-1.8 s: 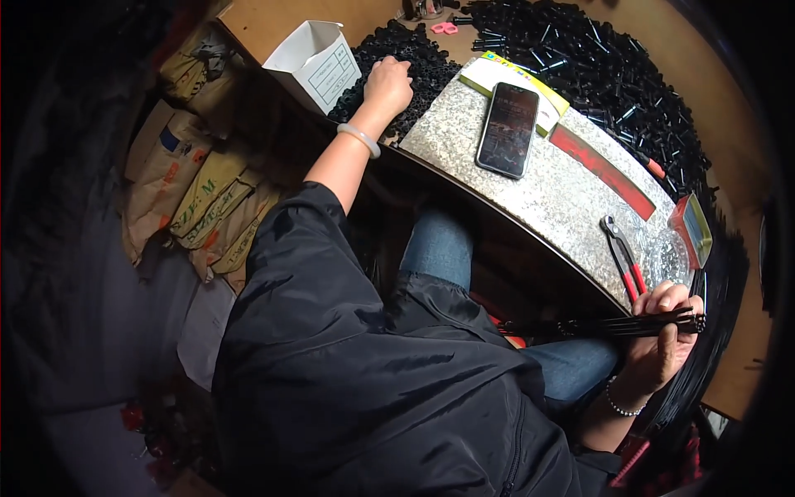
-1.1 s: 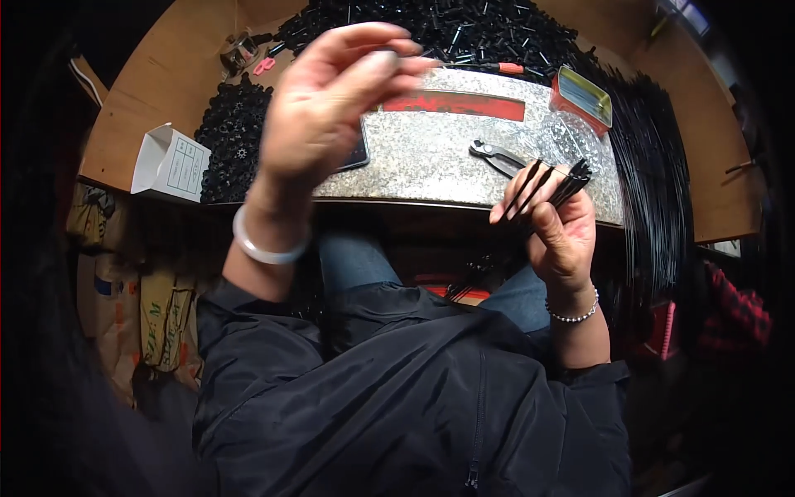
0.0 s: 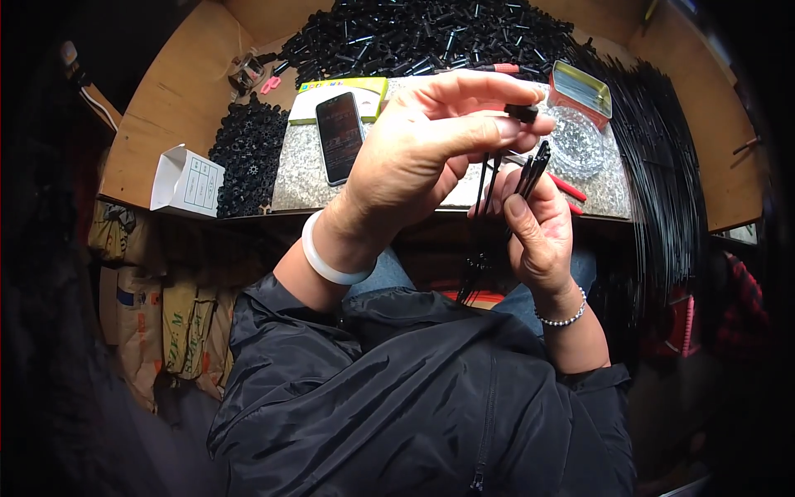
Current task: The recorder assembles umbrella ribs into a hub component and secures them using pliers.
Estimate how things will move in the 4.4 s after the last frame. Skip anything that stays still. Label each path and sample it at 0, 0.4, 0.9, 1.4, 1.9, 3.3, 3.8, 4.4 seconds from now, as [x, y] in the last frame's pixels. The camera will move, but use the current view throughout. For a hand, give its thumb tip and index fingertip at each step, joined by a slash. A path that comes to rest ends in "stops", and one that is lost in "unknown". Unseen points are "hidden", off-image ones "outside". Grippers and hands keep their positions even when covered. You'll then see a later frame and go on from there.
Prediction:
black plastic notched hub: [522, 113] [524, 122] [520, 131] [518, 143] [521, 153] [506, 162] [473, 143] [472, 205]
wired bundle of black umbrella ribs: [512, 194] [511, 191] [508, 193] [507, 197] [504, 201] [490, 231] [473, 165] [463, 219]
left hand: [508, 122]/[530, 84] [502, 117]/[524, 90] [496, 135]/[513, 112] [508, 174]/[519, 122] [506, 173]/[518, 133] [506, 185]/[525, 151] [493, 171]/[498, 70] [488, 188]/[502, 175]
right hand: [505, 201]/[501, 192] [504, 198]/[503, 186] [495, 202]/[501, 191] [494, 203]/[494, 190] [520, 198]/[501, 182] [504, 206]/[512, 203] [467, 199]/[464, 179] [493, 223]/[513, 162]

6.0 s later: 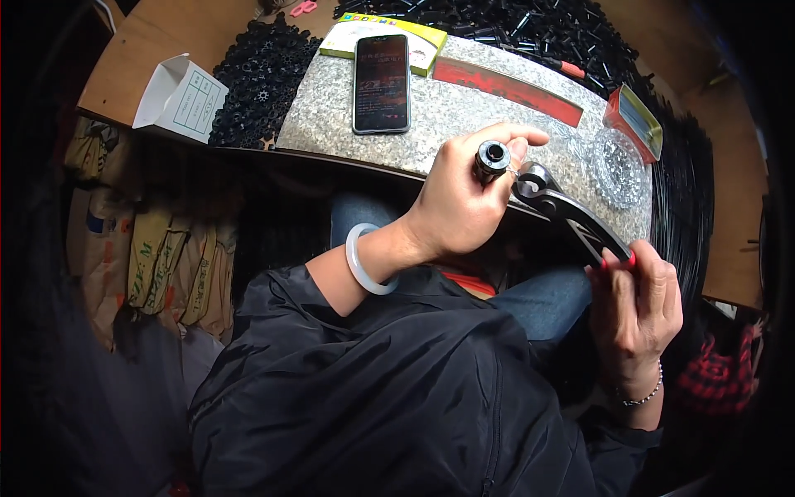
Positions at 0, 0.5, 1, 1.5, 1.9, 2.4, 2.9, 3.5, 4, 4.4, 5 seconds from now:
black plastic notched hub: [493, 155] [505, 189] [503, 189] [511, 189] [513, 197] [517, 212] [564, 264] [551, 258] [537, 222] [502, 214] [546, 239]
wired bundle of black umbrella ribs: [484, 174] [493, 206] [493, 206] [501, 207] [503, 213] [509, 222] [548, 264] [539, 258] [530, 229] [508, 230] [536, 252]
red-handled pliers: [578, 221] [564, 257] [551, 282] [555, 266] [559, 256] [613, 182] [628, 177] [620, 170] [692, 217] [537, 284] [575, 369]
left hand: [525, 141]/[544, 143] [550, 177]/[565, 172] [553, 180]/[567, 183] [558, 186]/[565, 191] [556, 185]/[569, 185] [546, 195]/[567, 184] [567, 255]/[585, 222] [546, 258]/[571, 220] [573, 205]/[590, 193] [552, 207]/[561, 210] [580, 238]/[600, 209]
right hand: [601, 265]/[621, 256] [569, 307]/[599, 255] [546, 384]/[538, 341] [553, 320]/[572, 249] [572, 307]/[565, 258] [614, 205]/[616, 197] [633, 191]/[646, 196] [630, 179]/[639, 189] [627, 195]/[623, 195] [577, 237]/[594, 219] [559, 260]/[585, 250]

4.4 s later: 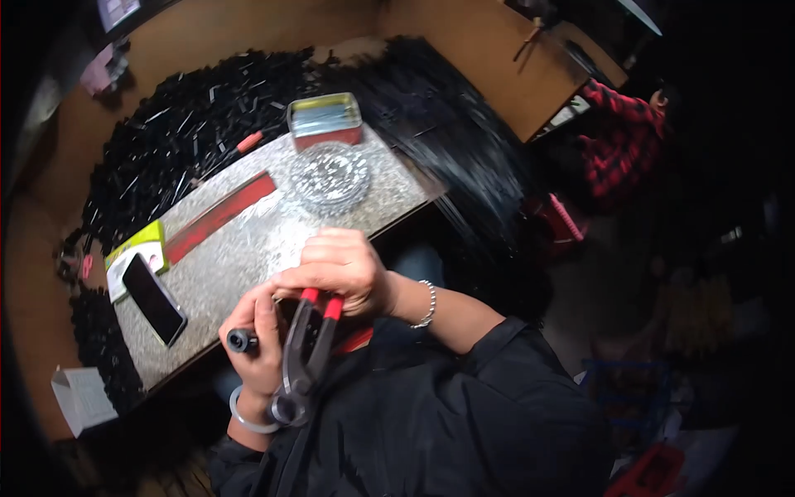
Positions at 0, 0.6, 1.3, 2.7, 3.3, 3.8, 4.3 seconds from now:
black plastic notched hub: [238, 339] [274, 326] [260, 326] [220, 298] [196, 290] [261, 177] hidden
wired bundle of black umbrella ribs: [252, 343] [278, 339] [266, 341] [225, 313] [205, 310] [287, 259] [118, 465]
red-handled pliers: [307, 352] [377, 385] [370, 385] [314, 293] [294, 277] [321, 219] [314, 215]
left hand: [264, 298]/[281, 285] [286, 305]/[283, 267] [293, 324]/[281, 262] [222, 275]/[248, 255] [207, 270]/[231, 257] [325, 325]/[304, 308] [132, 465]/[108, 455]
right hand: [292, 300]/[284, 280] [281, 337]/[273, 325] [267, 341]/[264, 330] [343, 335]/[363, 330] [324, 310]/[351, 289] [341, 234]/[332, 207] [344, 226]/[335, 200]

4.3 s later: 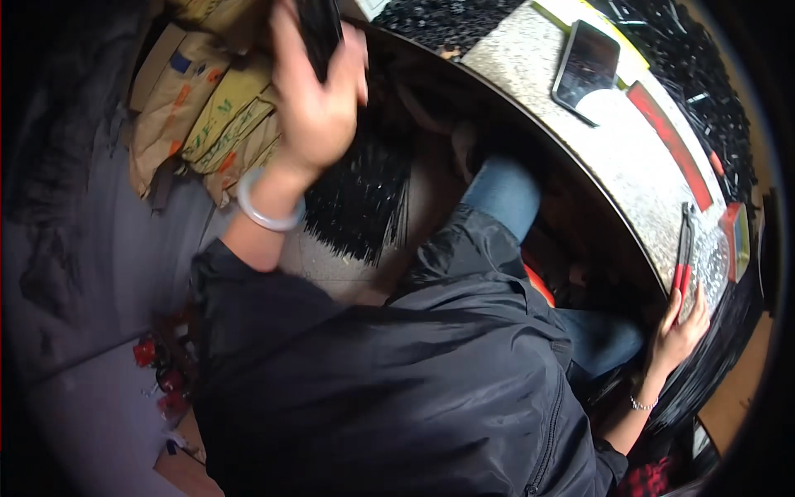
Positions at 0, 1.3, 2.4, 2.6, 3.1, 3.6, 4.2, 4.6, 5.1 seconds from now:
red-handled pliers: [684, 255] [675, 270] stops
loose bunch of black umbrella ribs: hidden hidden hidden hidden hidden hidden [761, 191] [750, 174] [749, 179]
left hand: [345, 57]/[325, 11] [546, 228]/[560, 224] [566, 244]/[580, 241] [570, 249]/[584, 246] [662, 324]/[703, 311] unknown
right hand: [682, 291]/[700, 280] [709, 373]/[710, 376] unknown

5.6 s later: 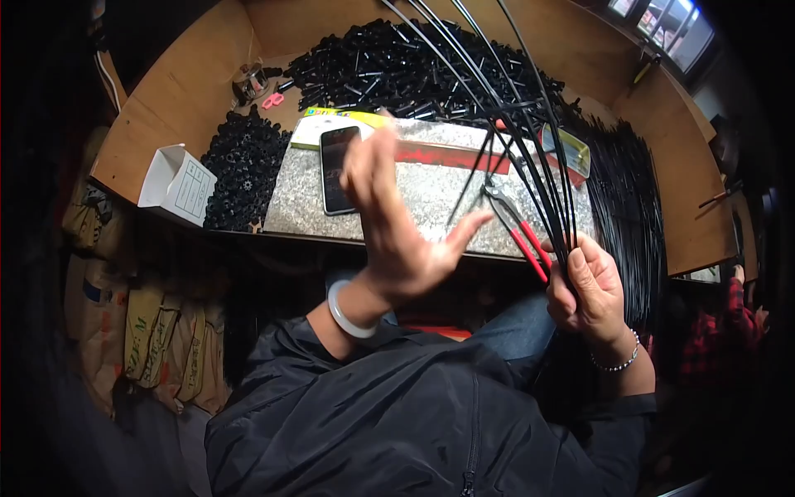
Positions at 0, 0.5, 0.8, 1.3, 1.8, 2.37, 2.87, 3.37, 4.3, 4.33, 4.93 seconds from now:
loose bunch of black umbrella ribs: [528, 143] [486, 143] [479, 146] [494, 155] [493, 152] [473, 149] [452, 149] [501, 236] [528, 214] [528, 212] [534, 159]
single black umbrella rib: hidden hidden hidden hidden hidden hidden [499, 494] [507, 394] hidden hidden hidden
single black umbrella rib: hidden hidden hidden hidden hidden hidden hidden hidden [655, 228] [655, 228] [686, 164]
left hand: [493, 214]/[411, 129] [507, 150]/[477, 88] [492, 123]/[499, 102] [513, 170]/[537, 137] [505, 142]/[523, 110] [433, 79]/[436, 50] [442, 56]/[440, 37] [520, 135]/[516, 101] [538, 162]/[545, 139] [539, 161]/[546, 139] [563, 169]/[568, 122]
right hand: [571, 250]/[539, 244] [544, 274]/[513, 235] [543, 285]/[514, 257] [544, 241]/[520, 243] [532, 250]/[536, 256] [630, 377]/[631, 374] [506, 473]/[506, 473] [509, 413]/[511, 412] [661, 249]/[663, 253] [666, 251]/[667, 255] [694, 233]/[691, 237]

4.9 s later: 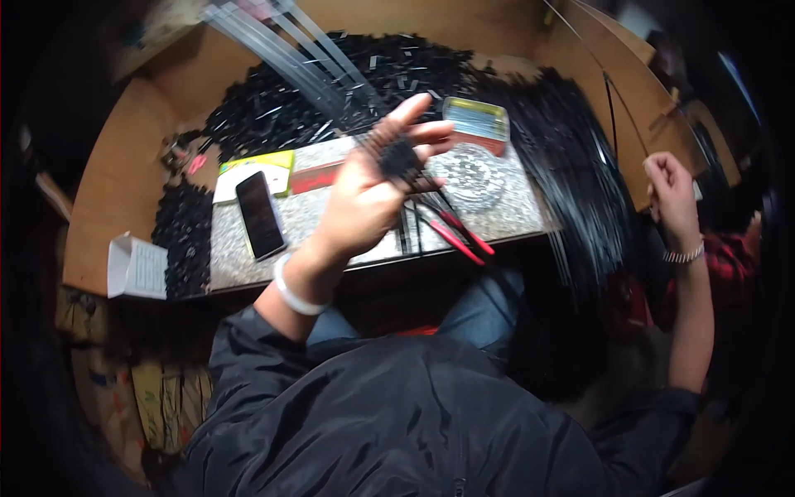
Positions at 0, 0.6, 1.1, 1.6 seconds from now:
loose bunch of black umbrella ribs: [391, 155] [380, 155] [403, 203] [370, 214]
single black umbrella rib: [615, 87] [397, 150] hidden hidden
left hand: [425, 154]/[424, 98] [391, 160]/[411, 129] [360, 133]/[373, 115] [396, 263]/[407, 243]
right hand: [647, 161]/[645, 167] [464, 295]/[444, 283] [439, 292]/[434, 292] [410, 288]/[413, 271]

